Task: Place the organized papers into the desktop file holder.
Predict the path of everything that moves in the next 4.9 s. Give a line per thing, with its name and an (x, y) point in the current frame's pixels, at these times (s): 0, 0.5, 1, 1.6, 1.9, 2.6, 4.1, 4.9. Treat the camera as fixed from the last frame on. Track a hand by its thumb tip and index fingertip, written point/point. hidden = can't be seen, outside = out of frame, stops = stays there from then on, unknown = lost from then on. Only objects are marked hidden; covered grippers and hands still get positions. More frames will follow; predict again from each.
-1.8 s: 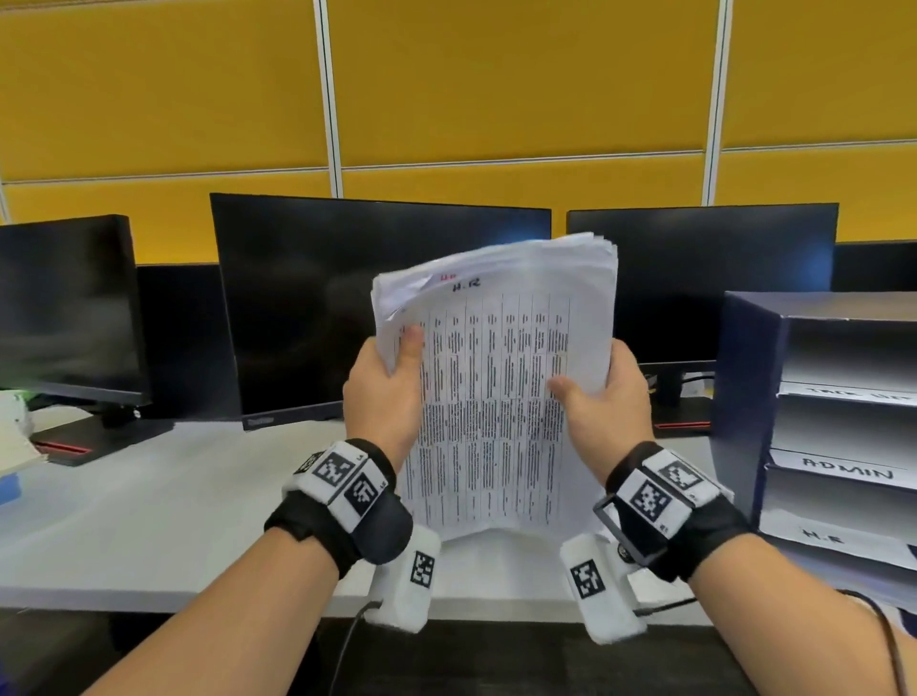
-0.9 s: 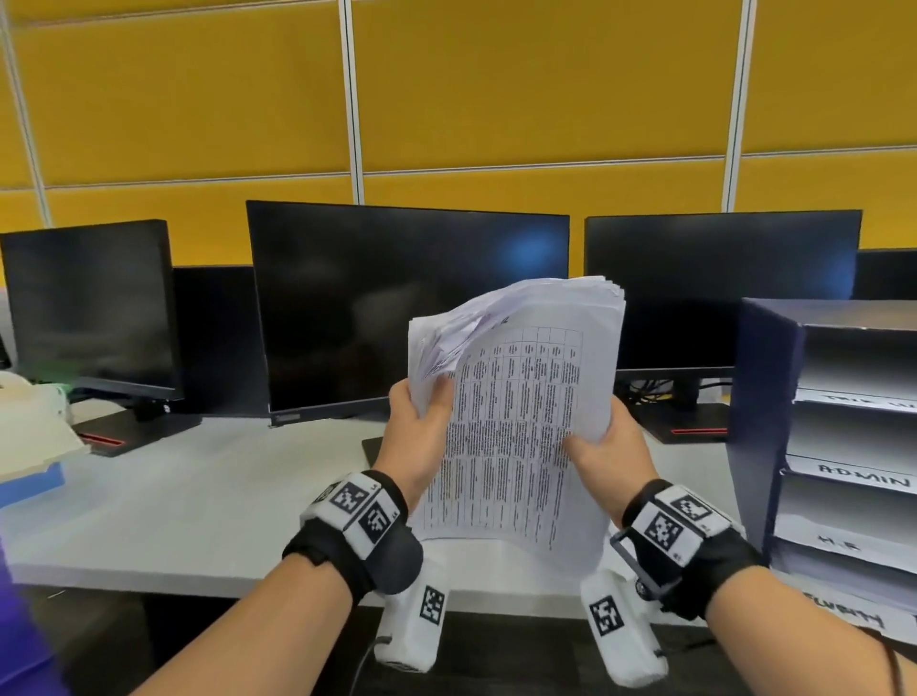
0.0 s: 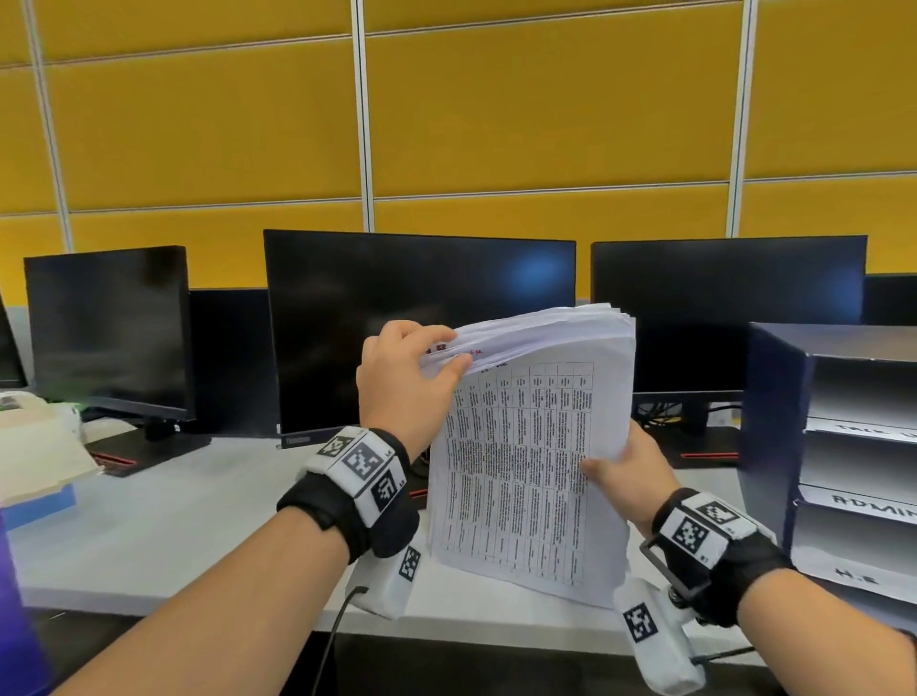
stack of printed papers: (530, 453) (530, 456) (531, 457) (536, 461) (533, 461) (531, 463) (552, 461) (565, 463)
left hand: (466, 350)/(455, 331) (447, 350)/(452, 359) (471, 350)/(468, 351) (492, 335)/(494, 348) (468, 339)/(474, 348) (475, 377)/(479, 380) (327, 369)/(334, 378) (355, 347)/(361, 359)
right hand: (581, 464)/(585, 423) (583, 467)/(580, 426) (583, 465)/(583, 425) (581, 467)/(582, 427) (580, 466)/(582, 429) (586, 467)/(590, 428) (609, 462)/(618, 433) (631, 464)/(631, 430)

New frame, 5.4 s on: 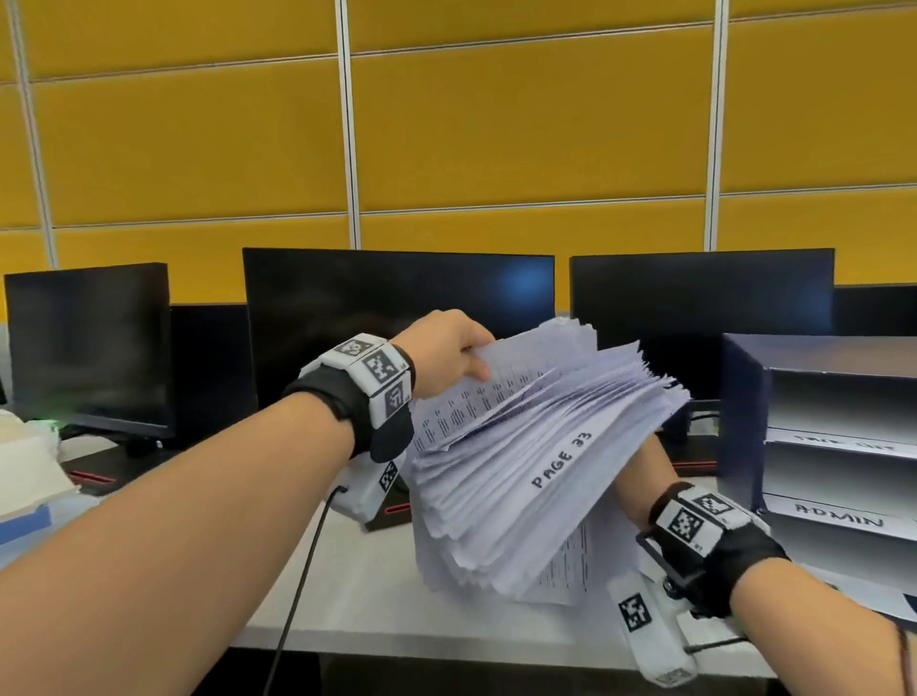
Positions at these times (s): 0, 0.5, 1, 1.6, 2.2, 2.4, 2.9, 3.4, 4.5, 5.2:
stack of printed papers: (530, 466) (553, 484) (540, 479) (504, 451) (509, 459) (505, 466) (503, 462) (502, 470) (502, 475) (505, 482)
left hand: (490, 370)/(492, 378) (452, 334)/(460, 352) (478, 503)/(463, 435) (459, 397)/(433, 389) (461, 382)/(435, 386) (455, 402)/(426, 402) (443, 409)/(403, 400) (452, 391)/(439, 355) (364, 361)/(374, 373) (351, 384)/(343, 400)
right hand: (587, 447)/(570, 433) (614, 454)/(621, 432) (605, 463)/(604, 458) (544, 463)/(551, 427) (559, 416)/(572, 390) (553, 437)/(571, 404) (556, 429)/(575, 391) (550, 426)/(568, 399) (559, 432)/(565, 406) (564, 433)/(570, 408)

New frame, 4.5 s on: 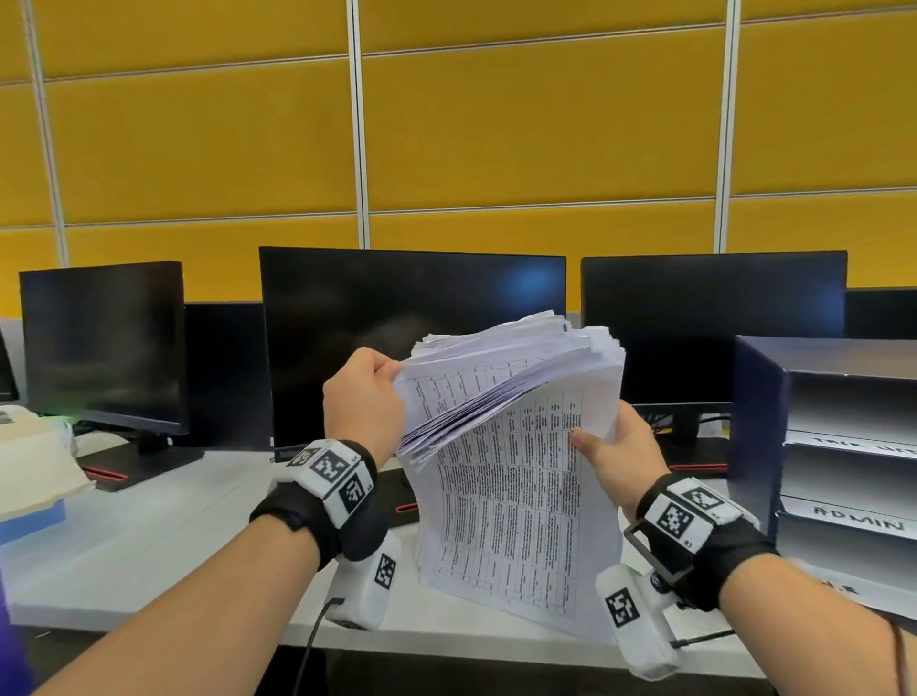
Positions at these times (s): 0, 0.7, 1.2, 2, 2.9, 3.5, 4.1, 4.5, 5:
stack of printed papers: (519, 474) (521, 481) (549, 481) (579, 491) (554, 479) (541, 447) (551, 464) (546, 462) (539, 465)
left hand: (383, 360)/(392, 371) (368, 382)/(361, 398) (301, 402)/(311, 405) (251, 368)/(266, 372) (432, 372)/(455, 376) (475, 385)/(469, 392) (515, 383)/(481, 366) (486, 376)/(456, 356) (483, 387)/(437, 355)
right hand: (575, 432)/(580, 406) (580, 433)/(586, 408) (615, 437)/(625, 414) (644, 440)/(653, 418) (620, 438)/(623, 417) (604, 410)/(612, 387) (601, 414)/(614, 360) (595, 415)/(649, 328) (600, 387)/(585, 332)

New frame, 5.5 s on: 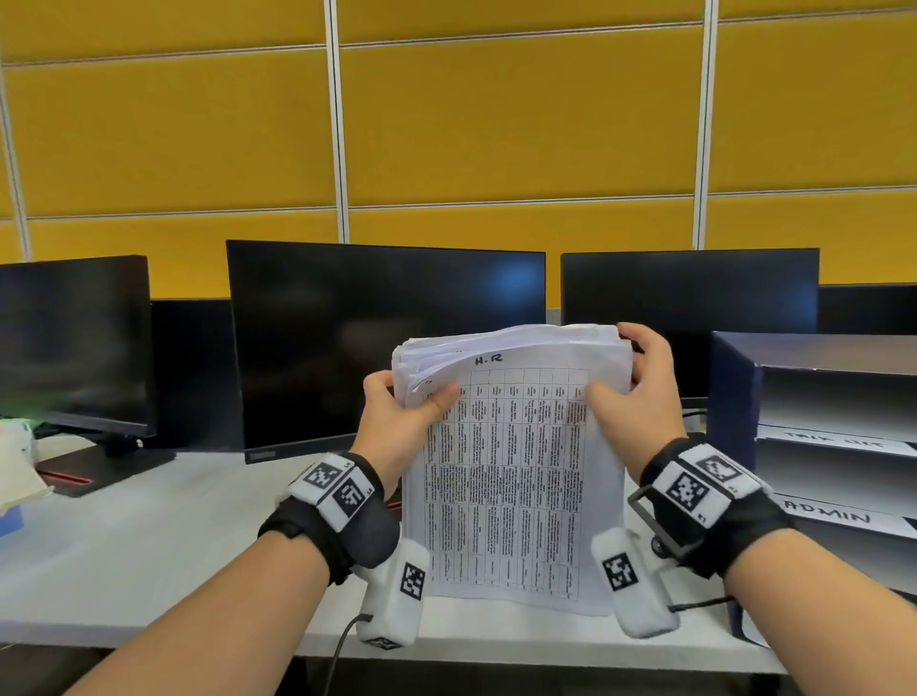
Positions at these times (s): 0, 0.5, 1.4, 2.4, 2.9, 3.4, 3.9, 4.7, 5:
left hand: (471, 381)/(423, 372) (475, 374)/(441, 371) (457, 362)/(464, 355) (434, 353)/(412, 350) (450, 416)/(439, 373) (460, 444)/(444, 357) (451, 390)/(421, 379) (452, 393)/(428, 385) (448, 357)/(447, 369)
right hand: (587, 388)/(611, 331) (563, 418)/(573, 378) (565, 403)/(559, 331) (589, 373)/(608, 321) (570, 394)/(586, 356) (574, 394)/(591, 356) (570, 397)/(588, 363) (565, 438)/(583, 407) (564, 435)/(577, 403)

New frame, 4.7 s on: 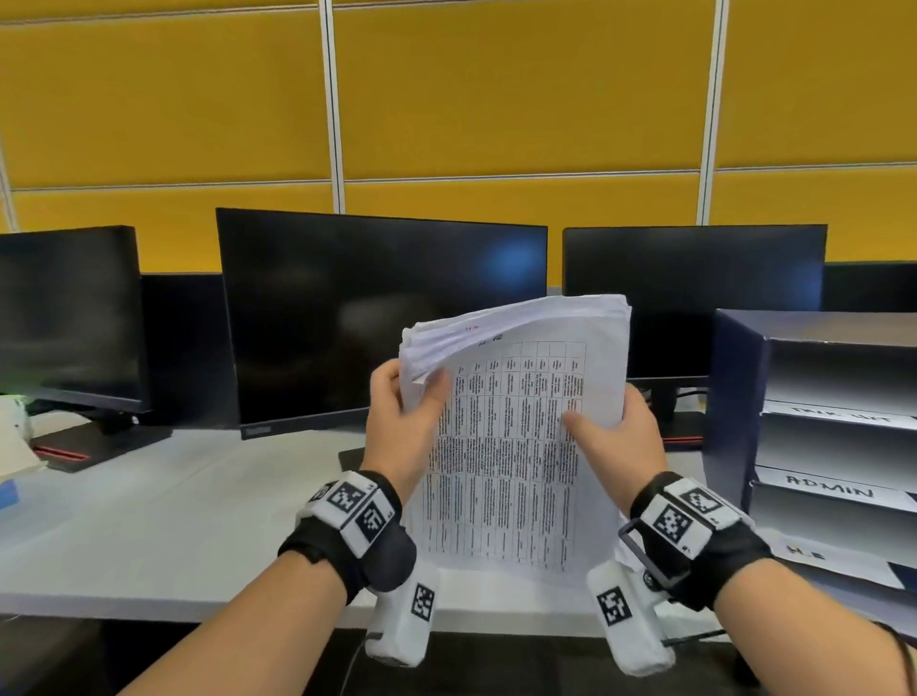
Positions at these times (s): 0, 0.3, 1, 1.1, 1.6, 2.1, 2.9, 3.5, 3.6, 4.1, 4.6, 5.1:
stack of printed papers: (513, 438) (509, 434) (503, 434) (504, 434) (508, 441) (611, 483) outside outside outside outside outside outside
left hand: (451, 366)/(426, 358) (447, 329)/(446, 342) (440, 364)/(431, 378) (440, 372)/(432, 381) (430, 416)/(430, 409) (493, 430)/(491, 427) (842, 665)/(798, 617) (876, 662)/(817, 567) (889, 676)/(809, 561) (844, 576)/(775, 494) (825, 584)/(758, 534) (786, 605)/(761, 575)
right hand: (566, 413)/(585, 382) (565, 410)/(579, 378) (568, 431)/(590, 386) (567, 435)/(590, 388) (587, 461)/(596, 414) (742, 496)/(751, 431) outside outside outside outside outside outside

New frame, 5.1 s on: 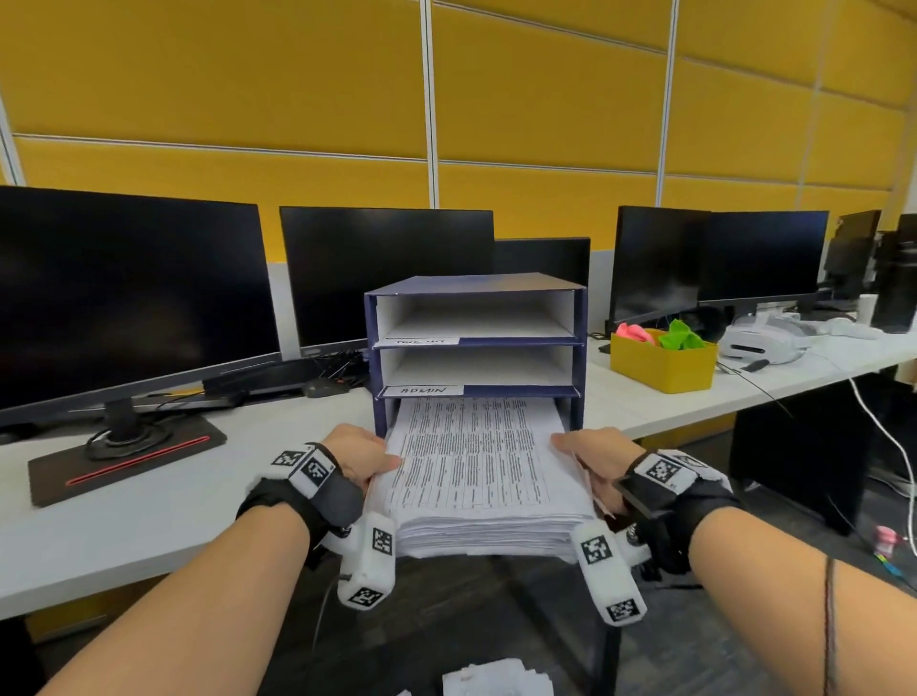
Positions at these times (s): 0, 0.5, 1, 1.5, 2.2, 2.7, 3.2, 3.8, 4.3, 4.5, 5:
stack of printed papers: (480, 466) (474, 452) (479, 438) (473, 429) (475, 422) (474, 416) (474, 416) (475, 415) (469, 420) stops
left hand: (395, 472)/(389, 458) (400, 466)/(390, 487) (400, 450)/(390, 463) (389, 448)/(389, 443) (399, 437)/(411, 446) (401, 453)/(414, 423) (399, 450)/(408, 415) (401, 456)/(405, 419) (383, 468)/(396, 447) (329, 498)/(353, 499) (185, 563)/(215, 559)
right hand: (546, 443)/(564, 464) (544, 464)/(549, 464) (547, 452)/(563, 462) (535, 450)/(558, 450) (542, 436)/(556, 431) (538, 422)/(545, 422) (545, 431)/(548, 424) (556, 453)/(539, 436) (550, 462)/(533, 443) (526, 478)/(501, 480) (392, 524)/(364, 528)

